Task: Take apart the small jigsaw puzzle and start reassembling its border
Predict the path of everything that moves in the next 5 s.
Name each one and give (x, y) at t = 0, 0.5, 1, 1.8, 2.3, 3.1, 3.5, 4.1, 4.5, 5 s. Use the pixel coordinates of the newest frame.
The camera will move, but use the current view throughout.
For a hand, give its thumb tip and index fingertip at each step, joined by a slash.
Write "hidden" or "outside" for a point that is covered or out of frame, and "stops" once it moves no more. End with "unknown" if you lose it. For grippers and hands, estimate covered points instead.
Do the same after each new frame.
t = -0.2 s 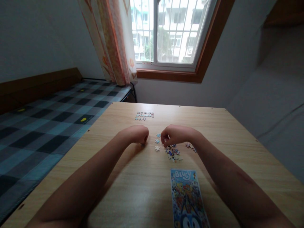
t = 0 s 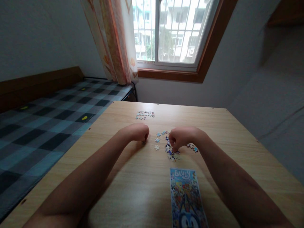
dark blue puzzle piece: hidden (170, 151) (169, 142) (164, 137) (161, 121) (153, 123) (150, 122) (147, 119) stops
left hand: (143, 141)/(145, 142) (143, 139)/(145, 140) (169, 142)/(161, 145) (164, 136)/(160, 139) (160, 120)/(160, 123) (141, 137)/(141, 140) (142, 132)/(144, 135) (136, 126)/(139, 130) stops
right hand: (175, 153)/(174, 148) (172, 155)/(173, 151) (171, 143)/(173, 142) (176, 135)/(172, 134) (158, 124)/(161, 126) (154, 123)/(152, 123) (151, 122)/(149, 123) (149, 120)/(146, 120) (150, 146)/(145, 148) (151, 141)/(147, 142)

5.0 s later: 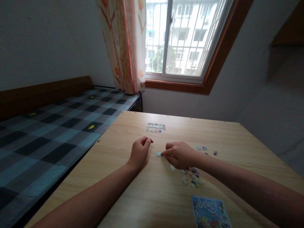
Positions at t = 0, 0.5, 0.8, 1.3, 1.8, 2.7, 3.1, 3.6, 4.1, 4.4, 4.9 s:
light blue puzzle piece: (159, 155) (166, 138) (167, 138) (164, 132) stops
blue and white puzzle piece: hidden hidden hidden hidden hidden hidden (187, 160) (186, 161) (169, 151) (165, 150) (143, 136)
left hand: (150, 139)/(153, 143) (150, 139)/(153, 144) (150, 139)/(153, 144) (151, 140)/(153, 144) (151, 140)/(153, 145) (167, 164)/(173, 166) (172, 166)/(172, 167) (171, 162)/(174, 161) (168, 154)/(167, 154) (163, 150)/(164, 150) (143, 136)/(142, 137)
right hand: (167, 157)/(162, 158) (171, 135)/(167, 136) (169, 139)/(165, 139) (166, 132)/(165, 133) (166, 133)/(164, 134) (192, 152)/(189, 155) (190, 165)/(183, 164) (189, 168)/(186, 168) (170, 154)/(171, 152) (175, 157)/(171, 155) (190, 166)/(182, 162)

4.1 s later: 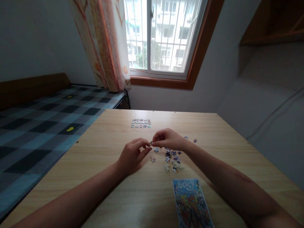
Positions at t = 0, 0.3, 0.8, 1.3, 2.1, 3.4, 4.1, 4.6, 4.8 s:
blue and white puzzle piece: (151, 144) (147, 144) (126, 133) (130, 132) (131, 132) (133, 130) stops
dark patterned puzzle piece: hidden hidden (167, 151) (157, 140) (139, 136) (137, 130) stops
pale blue puzzle piece: hidden hidden hidden hidden hidden hidden (178, 163) (187, 160) (188, 165)
left hand: (150, 147)/(150, 147) (146, 144)/(146, 144) (126, 133)/(125, 134) (129, 135)/(129, 132) (128, 137)/(131, 135) (143, 148)/(149, 147) (163, 162)/(164, 159) (167, 170)/(169, 165) (166, 169)/(169, 166)
right hand: (151, 146)/(153, 145) (157, 149)/(154, 148) (172, 156)/(166, 154) (157, 143)/(156, 143) (141, 139)/(139, 140) (174, 145)/(172, 148) (182, 167)/(180, 165) (190, 159)/(187, 163) (192, 162)/(190, 164)

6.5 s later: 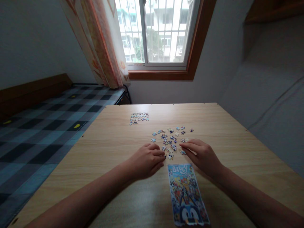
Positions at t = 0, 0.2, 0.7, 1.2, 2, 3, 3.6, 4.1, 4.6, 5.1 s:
multicoloured puzzle piece: (164, 156) hidden hidden hidden (141, 126) (141, 125) (140, 124) stops
pale patterned puzzle piece: hidden hidden (184, 144) (171, 132) (158, 123) (159, 123) (158, 123) (158, 123) (158, 123) hidden
white-backed puzzle piece: hidden hidden hidden hidden hidden hidden hidden (163, 150) (161, 144) (146, 126)
left hand: (164, 163)/(165, 163) (166, 169)/(164, 170) (153, 175)/(148, 184) (137, 142)/(138, 144) (141, 133)/(141, 129) (145, 133)/(143, 127) (141, 130)/(141, 128) (141, 130)/(140, 127) (140, 130)/(140, 127) (138, 130)/(138, 127)
right hand: (184, 148)/(179, 147) (186, 147)/(182, 141) (187, 147)/(184, 147) (174, 135)/(171, 132) (161, 124)/(159, 124) (164, 122)/(160, 123) (164, 141)/(163, 144) (165, 150)/(164, 151) (164, 146)/(161, 145) (147, 128)/(147, 125)

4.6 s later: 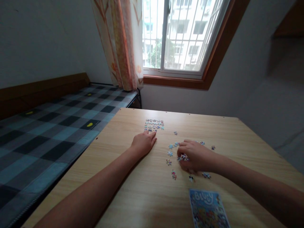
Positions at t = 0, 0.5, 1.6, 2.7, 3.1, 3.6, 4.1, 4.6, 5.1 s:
pale patterned puzzle piece: (176, 133) hidden hidden (166, 133) (163, 131) stops
white-backed puzzle piece: (180, 158) (162, 134) (158, 131) stops
left hand: (156, 138)/(155, 134) (154, 138)/(154, 134) (155, 138)/(154, 133) (157, 142)/(154, 146) (157, 142)/(154, 146) (158, 142)/(154, 147) (166, 149)/(158, 152) (167, 144)/(159, 151) (186, 155)/(187, 151)
right hand: (183, 162)/(179, 160) (163, 136)/(162, 133) (161, 132)/(159, 134) (168, 134)/(165, 136) (165, 132)/(163, 134) (178, 127)/(175, 128) (214, 154)/(208, 152) (196, 158)/(195, 157) (204, 165)/(206, 166)

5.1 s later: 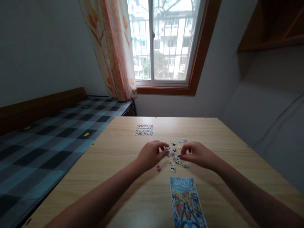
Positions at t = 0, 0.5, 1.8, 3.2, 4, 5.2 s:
purple and white puzzle piece: (167, 149) (147, 135) (136, 136) stops
left hand: (167, 151)/(168, 148) (147, 137)/(147, 134) (135, 136)/(134, 137) stops
right hand: (181, 157)/(183, 158) (188, 152)/(186, 150) (201, 146)/(195, 143) (194, 158)/(193, 157) (189, 162)/(186, 160) (183, 160)/(181, 160)

